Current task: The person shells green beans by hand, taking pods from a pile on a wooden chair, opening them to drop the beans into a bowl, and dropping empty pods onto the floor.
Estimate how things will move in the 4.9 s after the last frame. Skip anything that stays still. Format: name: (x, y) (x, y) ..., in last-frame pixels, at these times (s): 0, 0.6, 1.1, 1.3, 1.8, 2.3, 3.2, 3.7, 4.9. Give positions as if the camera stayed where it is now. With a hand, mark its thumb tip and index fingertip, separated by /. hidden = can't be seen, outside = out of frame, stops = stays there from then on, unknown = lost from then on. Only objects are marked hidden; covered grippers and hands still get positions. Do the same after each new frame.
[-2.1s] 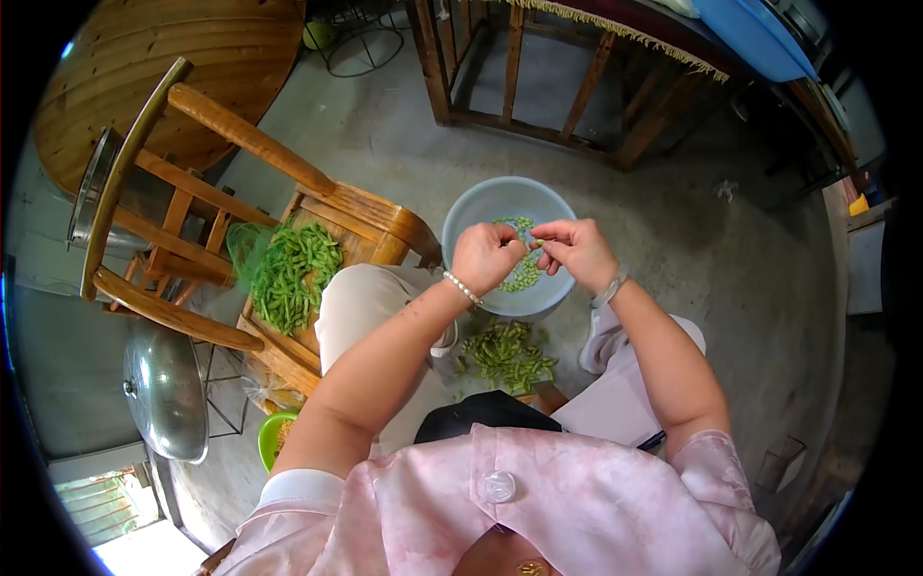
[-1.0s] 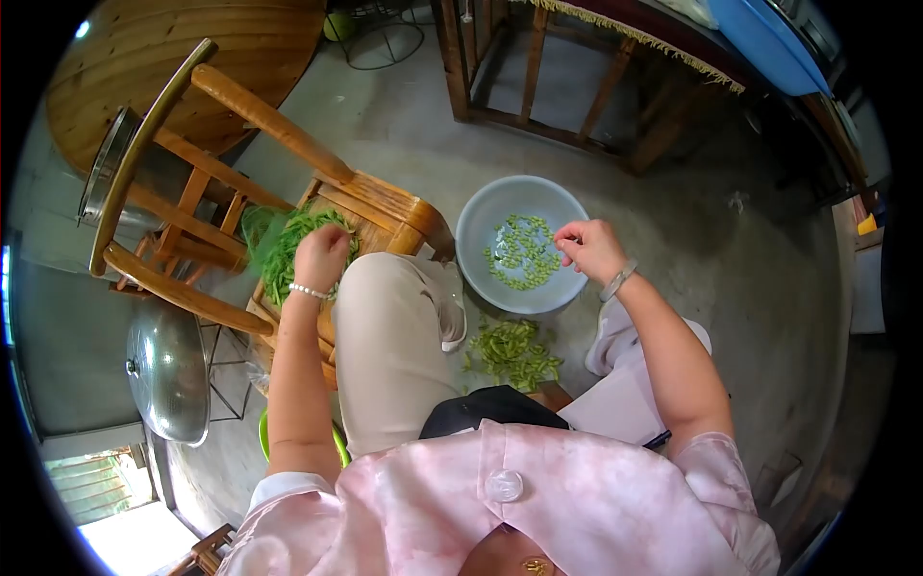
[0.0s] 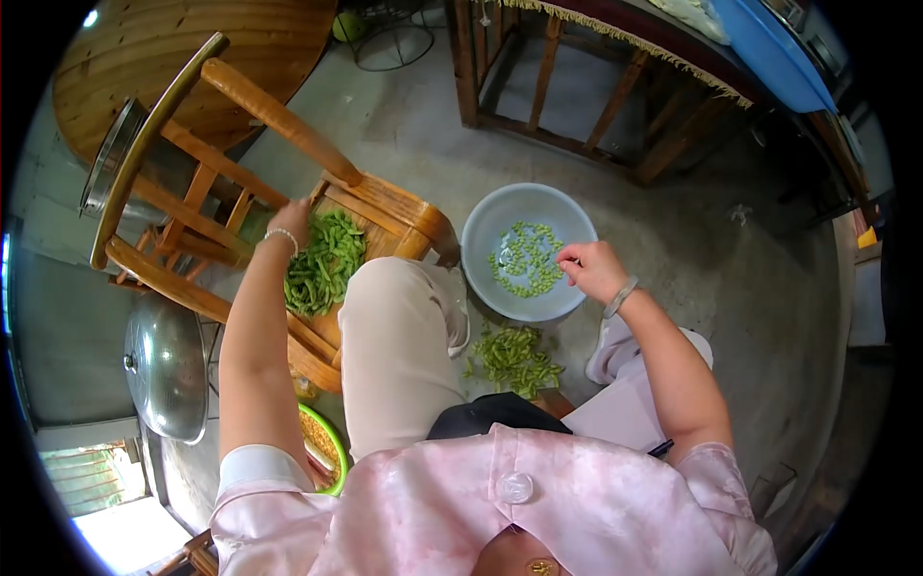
green mesh bag of bean pods: (314, 259) (297, 257) (316, 237) (318, 240) (294, 256) (296, 271) (300, 275) (304, 264) (302, 259)
left hand: (302, 232)/(303, 208) (262, 220)/(253, 211) (321, 253)/(319, 238) (332, 261)/(325, 254) (260, 221)/(267, 211) (252, 261)/(248, 238) (305, 274)/(293, 275) (338, 277)/(315, 229) (340, 274)/(346, 238)
right hand: (564, 264)/(559, 262) (563, 269)/(558, 270) (560, 275)/(558, 275) (560, 278)/(558, 276) (564, 275)/(560, 276) (550, 281)/(546, 281) (551, 292)/(546, 295) stops

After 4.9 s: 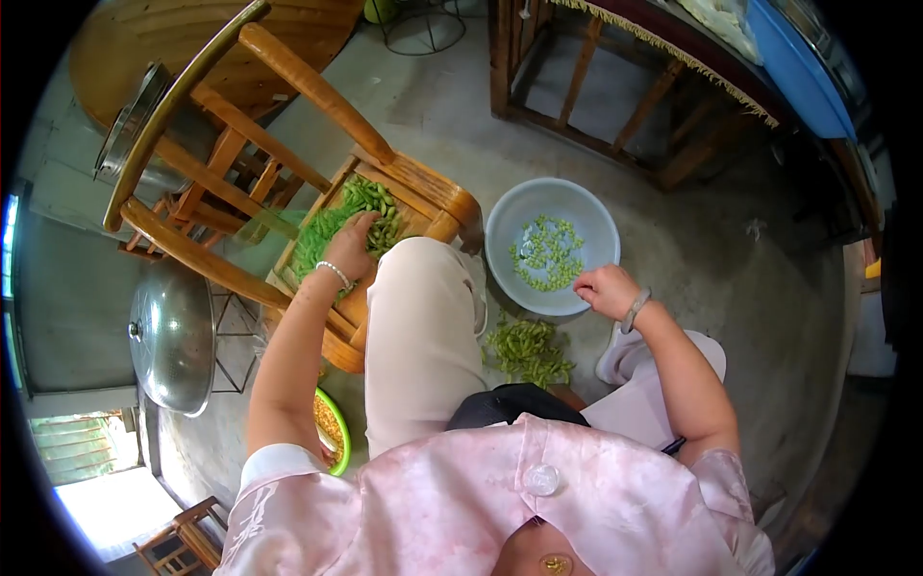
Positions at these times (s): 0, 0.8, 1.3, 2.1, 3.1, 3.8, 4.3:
green bean pod: hidden (402, 228) (527, 205) (594, 238) (592, 237) (597, 241) (595, 228)
left hand: (368, 251)/(376, 216) (402, 231)/(400, 224) (521, 206)/(516, 198) (592, 239)/(586, 250) (585, 240)/(587, 250) (587, 243)/(588, 252) (587, 229)/(582, 247)
right hand: (582, 292)/(579, 291) (580, 290)/(577, 290) (581, 264)/(575, 259) (601, 248)/(599, 234) (600, 247)/(606, 244) (609, 230)/(604, 253) (605, 232)/(603, 238)

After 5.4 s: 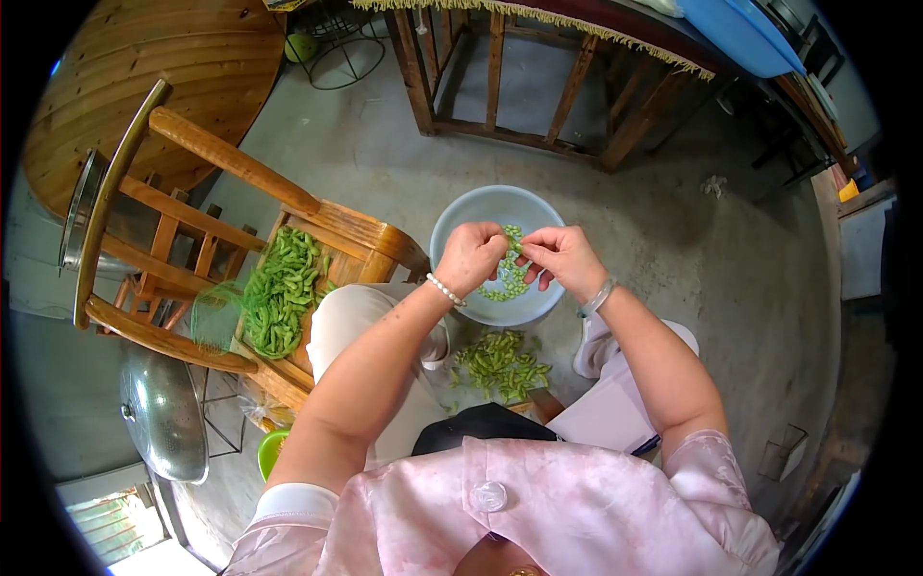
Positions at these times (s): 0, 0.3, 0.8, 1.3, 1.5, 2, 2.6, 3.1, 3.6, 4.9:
green bean pod: (513, 246) (522, 247) (520, 246) (521, 250) (521, 274) (519, 360) hidden hidden hidden hidden
green bean pod: hidden hidden hidden hidden hidden hidden hidden hidden (475, 231) (521, 259)
left hand: (502, 239)/(502, 253) (520, 246)/(519, 241) (514, 245)/(511, 250) (515, 250)/(513, 255) (516, 278)/(517, 278) (509, 365)/(504, 362) (323, 239)/(322, 243) (326, 263)/(319, 261) (473, 232)/(471, 232) (513, 260)/(510, 272)
right hand: (524, 247)/(517, 249) (530, 240)/(525, 248) (524, 251)/(527, 243) (530, 243)/(524, 246) (534, 250)/(533, 249) (536, 250)/(534, 247) (535, 251)/(530, 253) (535, 259)/(529, 262) (535, 253)/(528, 249) (526, 268)/(531, 259)

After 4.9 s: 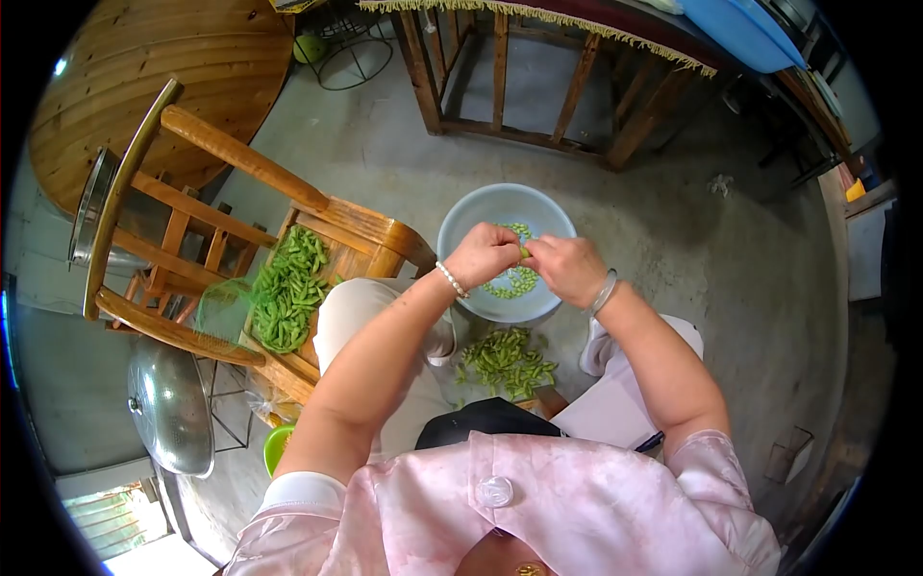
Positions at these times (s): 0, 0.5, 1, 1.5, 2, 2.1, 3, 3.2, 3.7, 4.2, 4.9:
green bean pod: (524, 252) (521, 253) (532, 245) (528, 235) (526, 240) (526, 242) (530, 350) hidden hidden hidden hidden
left hand: (516, 253)/(513, 265) (511, 253)/(505, 264) (526, 252)/(523, 263) (525, 239)/(522, 253) (520, 238)/(520, 255) (520, 238)/(520, 255) (513, 359)/(511, 352) (500, 334)/(497, 327) (302, 309)/(302, 313) (303, 298)/(298, 302) (380, 238)/(379, 234)
right hand: (529, 261)/(534, 252) (522, 261)/(533, 264) (537, 233)/(541, 263) (538, 244)/(534, 232) (536, 241)/(531, 236) (534, 240)/(529, 236) (544, 240)/(535, 234) (546, 235)/(538, 230) (537, 243)/(531, 244) (534, 249)/(528, 249) (523, 256)/(517, 255)

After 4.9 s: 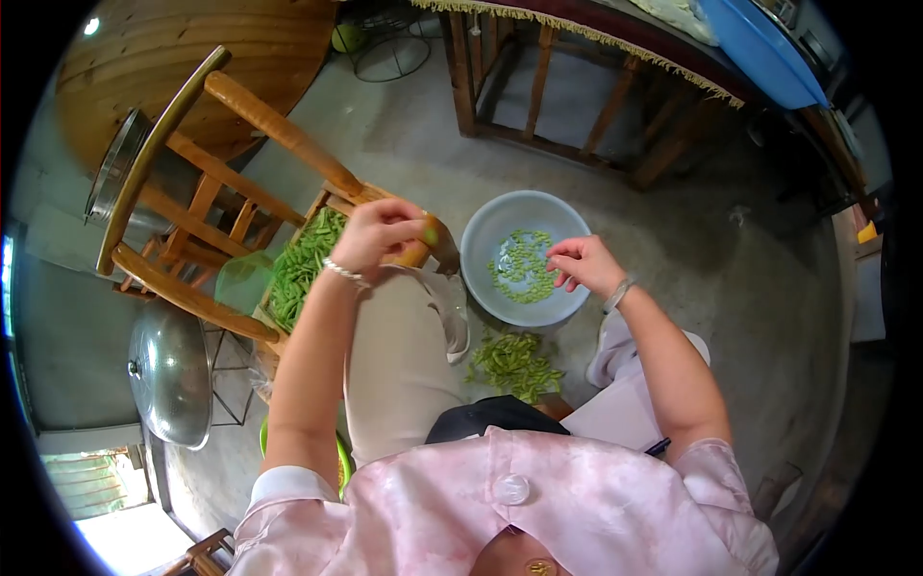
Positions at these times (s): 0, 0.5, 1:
green bean pod: (428, 235) (538, 260) (544, 256)
left hand: (422, 223)/(421, 219) (537, 262)/(534, 258) (533, 256)/(534, 271)

